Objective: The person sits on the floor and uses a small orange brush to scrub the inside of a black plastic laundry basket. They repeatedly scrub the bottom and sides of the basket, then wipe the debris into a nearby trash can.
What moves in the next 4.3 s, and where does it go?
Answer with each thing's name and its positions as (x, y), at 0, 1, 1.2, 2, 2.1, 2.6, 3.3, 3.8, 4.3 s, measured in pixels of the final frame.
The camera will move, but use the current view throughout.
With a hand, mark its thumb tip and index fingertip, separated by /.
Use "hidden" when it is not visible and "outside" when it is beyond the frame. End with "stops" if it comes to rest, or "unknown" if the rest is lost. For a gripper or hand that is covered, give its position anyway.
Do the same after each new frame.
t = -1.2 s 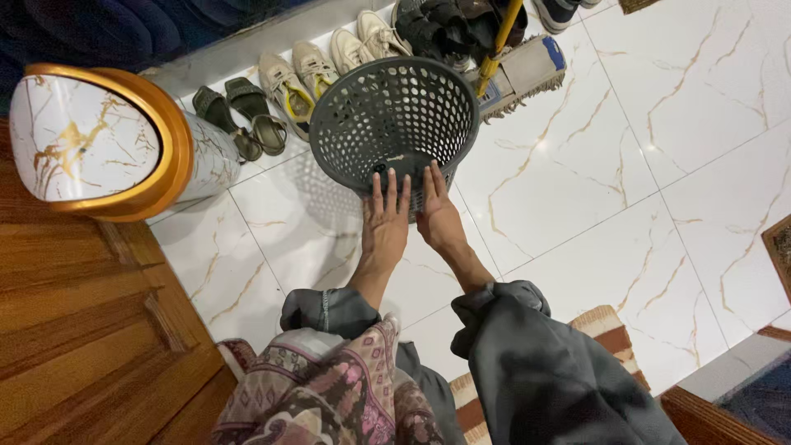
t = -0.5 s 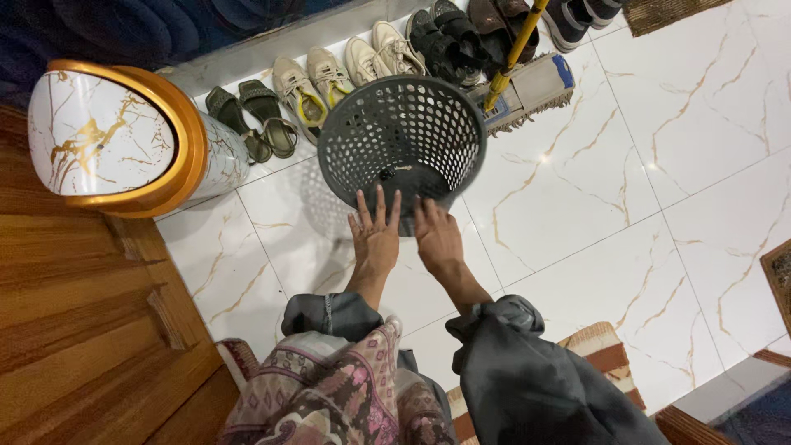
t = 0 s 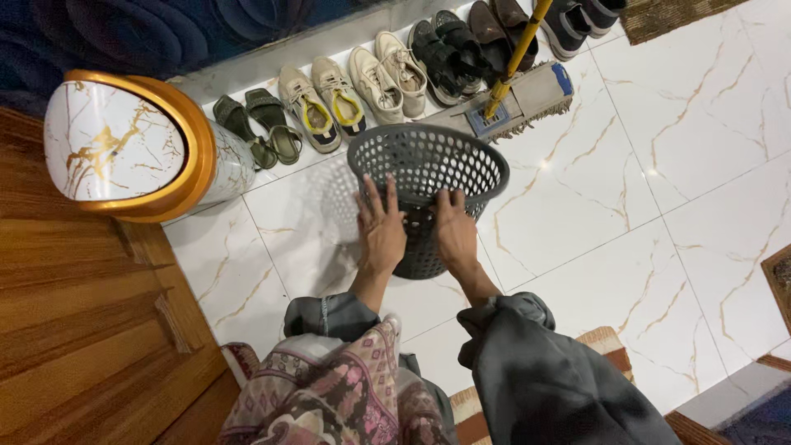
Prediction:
black perforated plastic basket: (426, 192) (427, 184) (426, 172) (427, 202) (429, 226) stops
small thin pale scrap of debris: hidden (429, 181) (429, 181) (429, 181) (429, 181) (429, 181) (429, 181) (435, 159) hidden
left hand: (405, 215)/(389, 177) (391, 242)/(391, 200) (387, 248)/(386, 212) (399, 269)/(383, 242) (401, 257)/(391, 222) (412, 226)/(412, 188) (403, 219)/(407, 186) (401, 215)/(407, 184) (417, 193)/(425, 165)
right hand: (436, 207)/(441, 200) (436, 233)/(436, 225) (444, 248)/(431, 229) (435, 255)/(442, 223) (436, 247)/(446, 207) (427, 240)/(444, 193) (410, 216)/(420, 188) (415, 211)/(419, 185) (438, 204)/(436, 182)

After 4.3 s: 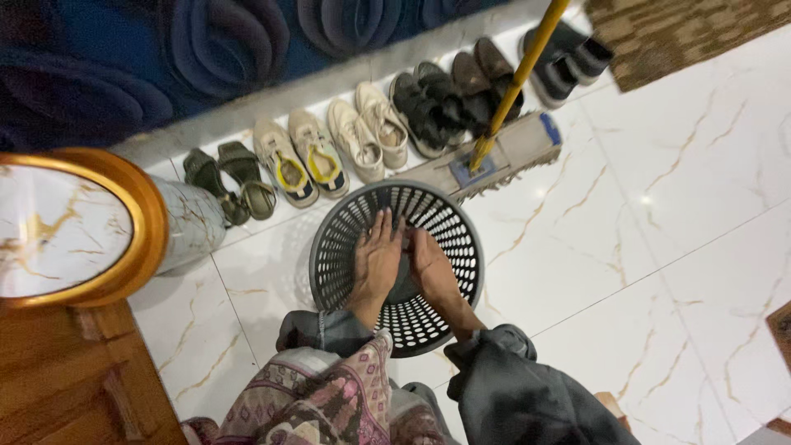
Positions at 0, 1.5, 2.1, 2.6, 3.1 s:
left hand: (393, 245)/(401, 215) (388, 344)/(376, 277) (193, 381)/(158, 307) (154, 330)/(144, 308) (133, 301)/(98, 250)
right hand: (413, 258)/(409, 235) (449, 430)/(452, 363) (223, 404)/(198, 333) (127, 341)/(93, 294) (160, 261)/(147, 247)

